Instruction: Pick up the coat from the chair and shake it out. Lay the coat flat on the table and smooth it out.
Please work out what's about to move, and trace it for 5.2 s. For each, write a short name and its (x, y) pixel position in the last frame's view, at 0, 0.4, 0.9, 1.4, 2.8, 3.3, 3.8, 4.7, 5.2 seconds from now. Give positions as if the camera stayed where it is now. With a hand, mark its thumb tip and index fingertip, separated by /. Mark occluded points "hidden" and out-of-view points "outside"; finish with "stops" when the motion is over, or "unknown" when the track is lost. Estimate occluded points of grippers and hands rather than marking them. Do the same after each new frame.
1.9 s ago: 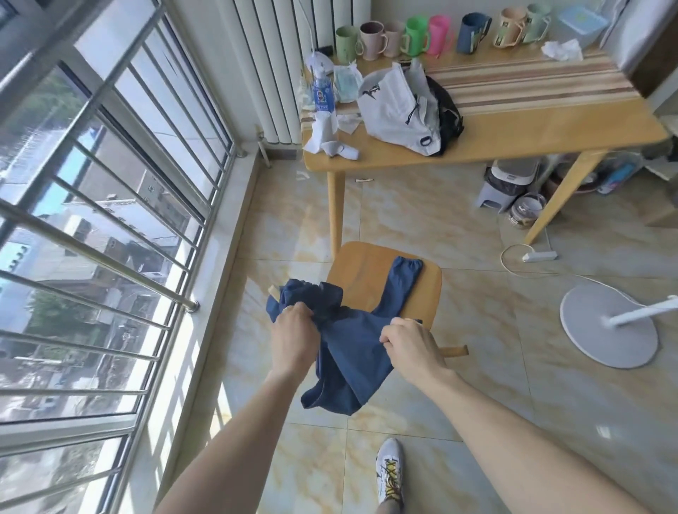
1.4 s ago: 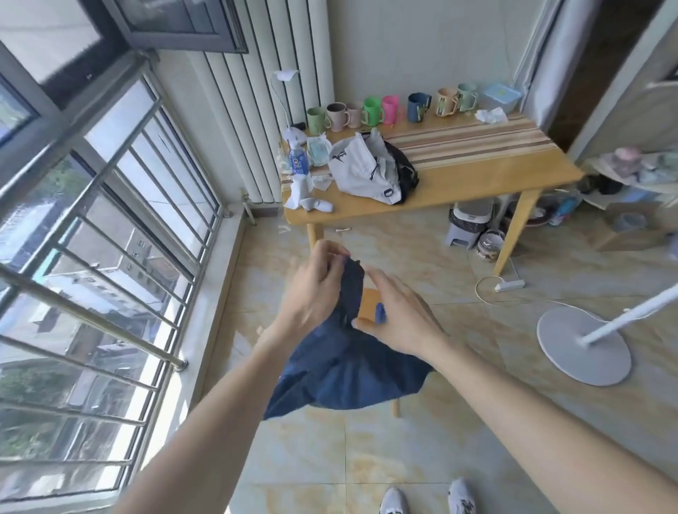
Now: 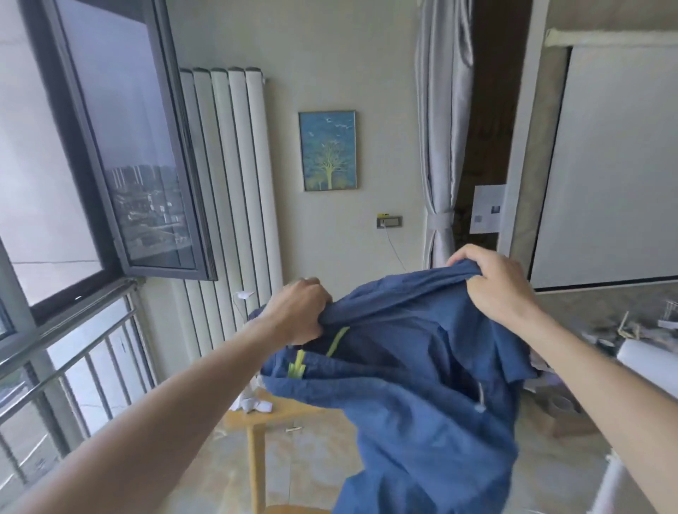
navy blue hooded jacket: (418, 376) (458, 355) (475, 364) (481, 338) (394, 339) (399, 349) (395, 327) (394, 320) (393, 319)
left hand: (315, 321)/(325, 315) (369, 276)/(356, 268) (400, 281)/(393, 273) (396, 307)/(380, 300) (364, 345)/(356, 340) (383, 333)/(390, 332) (351, 299)/(354, 297) (363, 303)/(362, 307) (358, 317)/(361, 312)
right hand: (481, 279)/(449, 269) (541, 288)/(518, 280) (561, 280)/(552, 285) (546, 283)/(528, 282) (407, 348)/(405, 340) (439, 359)/(430, 354) (406, 332)/(407, 320) (375, 282)/(369, 277) (403, 304)/(400, 296)

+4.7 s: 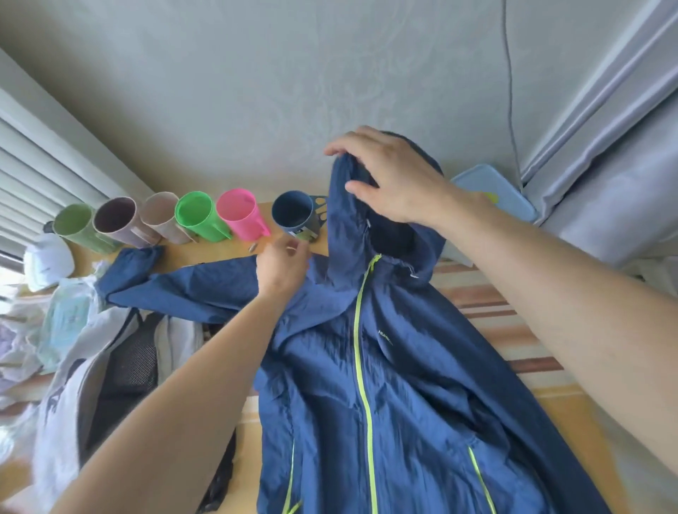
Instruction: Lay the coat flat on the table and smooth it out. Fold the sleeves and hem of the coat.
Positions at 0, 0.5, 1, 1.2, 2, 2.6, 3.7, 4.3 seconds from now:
navy blue hooded jacket: (387, 366) (378, 384) (382, 378) (390, 352) (389, 403) (396, 388) (401, 381) (464, 415)
left hand: (308, 244)/(307, 248) (274, 312)/(283, 298) (273, 240)/(287, 238) (292, 192)/(305, 197) (336, 367)/(331, 354) (323, 264)/(323, 264) (522, 395)/(519, 351) (447, 295)/(461, 302)
right hand: (353, 189)/(334, 157) (441, 311)/(440, 278) (462, 238)/(453, 238) (484, 197)/(475, 188) (425, 348)/(437, 323) (464, 242)/(466, 243) (649, 400)/(660, 401) (536, 314)/(519, 303)

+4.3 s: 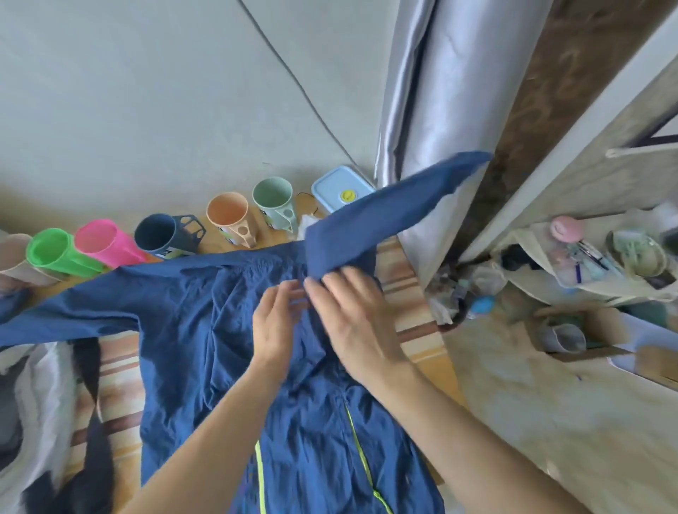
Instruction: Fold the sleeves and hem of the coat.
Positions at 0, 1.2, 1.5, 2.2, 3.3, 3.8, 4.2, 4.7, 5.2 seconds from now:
navy blue hooded jacket: (291, 392) (267, 358) (252, 366) (194, 363) (261, 364) (264, 364) (275, 383) (279, 406) (270, 435)
left hand: (286, 288)/(300, 292) (183, 308)/(178, 302) (100, 324)/(115, 332) (129, 310)/(134, 299) (146, 304)/(153, 287) (155, 327)/(167, 314) (220, 334)/(221, 307) (255, 448)/(252, 409) outside
right hand: (330, 290)/(319, 283) (363, 310)/(344, 299) (278, 318)/(269, 289) (212, 269)/(202, 274) (359, 266)/(368, 249) (369, 246)/(369, 248) (324, 306)/(335, 283) (321, 433)/(321, 390) outside/(397, 500)

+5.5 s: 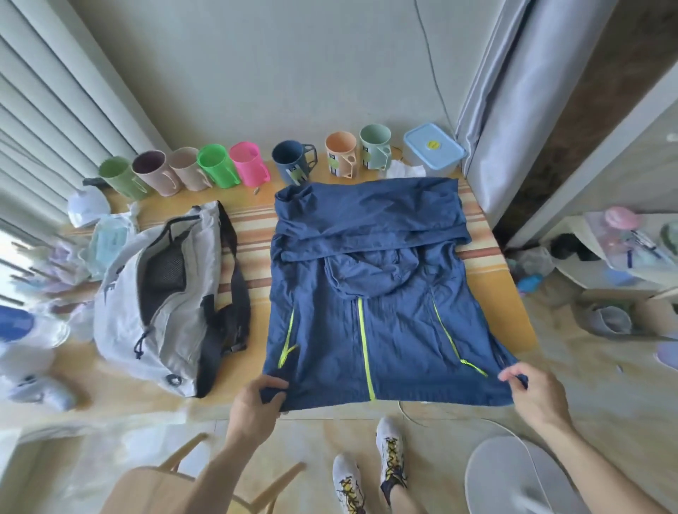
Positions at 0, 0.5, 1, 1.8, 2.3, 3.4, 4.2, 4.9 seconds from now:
navy blue hooded jacket: (371, 297) (387, 288) (381, 239) (370, 235) (390, 201) (435, 235) (416, 233) (460, 226)
left hand: (278, 396)/(286, 389) (295, 348)/(293, 315) (289, 195)/(283, 198) (302, 226)/(273, 236) (360, 197)/(356, 188) (395, 277)/(420, 254) (383, 229)/(377, 255) (445, 215)/(449, 229)
right hand: (518, 387)/(500, 379) (491, 327)/(498, 300) (458, 178)/(471, 196) (358, 232)/(360, 214) (403, 191)/(397, 188) (449, 293)/(447, 262) (450, 209)/(450, 203) (454, 210)/(444, 219)

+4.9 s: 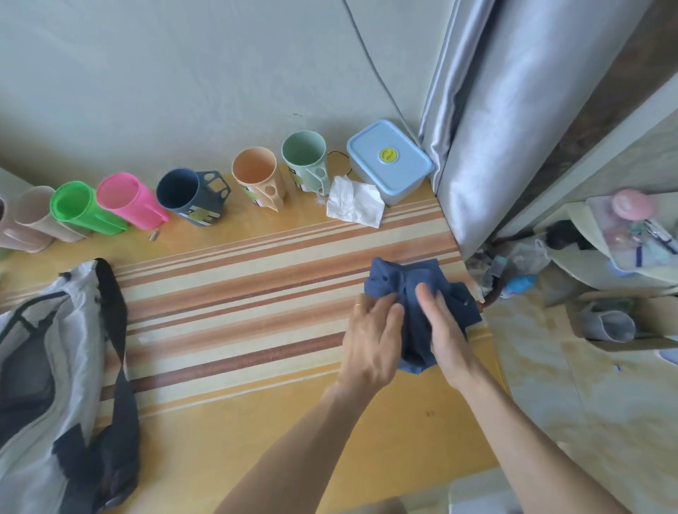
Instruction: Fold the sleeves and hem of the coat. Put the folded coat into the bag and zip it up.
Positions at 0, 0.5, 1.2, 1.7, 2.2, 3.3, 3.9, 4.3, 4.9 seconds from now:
navy blue hooded jacket: (415, 313) (437, 324) (126, 361) outside hidden hidden hidden hidden hidden
light grey Nike waist bag: (48, 387) (48, 387) (48, 387) (103, 424) (102, 405) (71, 403) (51, 419) (53, 415) (41, 419)
left hand: (391, 303)/(401, 315) (413, 329)/(400, 304) (122, 373)/(112, 334) outside outside outside outside outside outside
right hand: (406, 292)/(396, 290) (452, 321)/(451, 294) (127, 362)/(147, 298) outside/(11, 357) outside outside outside outside outside

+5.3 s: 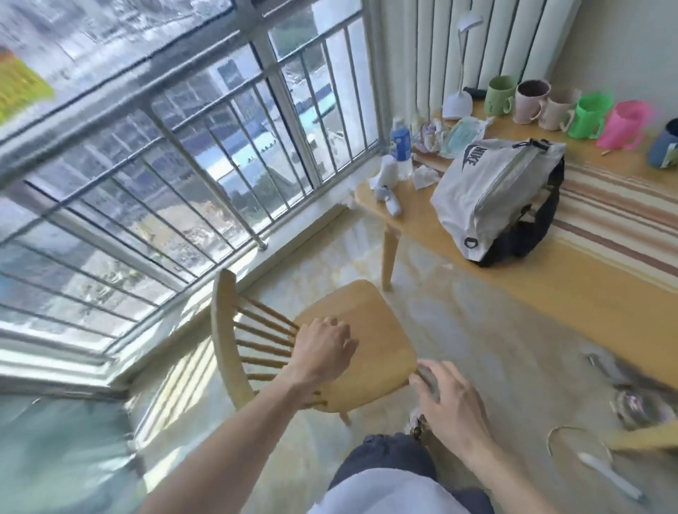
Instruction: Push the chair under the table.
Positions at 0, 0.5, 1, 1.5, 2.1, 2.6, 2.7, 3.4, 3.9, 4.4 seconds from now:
wooden spindle-back chair: (339, 355) (287, 353) (250, 323) (245, 329) (264, 322) (335, 293) (360, 287) (500, 285) (528, 299) (525, 297)
left hand: (358, 333)/(348, 334) (223, 342)/(223, 330) (216, 310)/(219, 306) (214, 298)/(223, 283) (222, 296)/(222, 296) (310, 255)/(311, 251) (330, 250)/(331, 249) (455, 262)/(462, 258) (486, 264)/(487, 270) (487, 258)/(474, 264)
right hand: (414, 373)/(415, 360) (237, 401)/(253, 380) (221, 344)/(230, 348) (240, 397)/(245, 406) (248, 385)/(264, 388) (367, 340)/(376, 342) (393, 333)/(402, 336) (570, 332)/(576, 332) (597, 337)/(607, 339) (588, 305)/(580, 338)

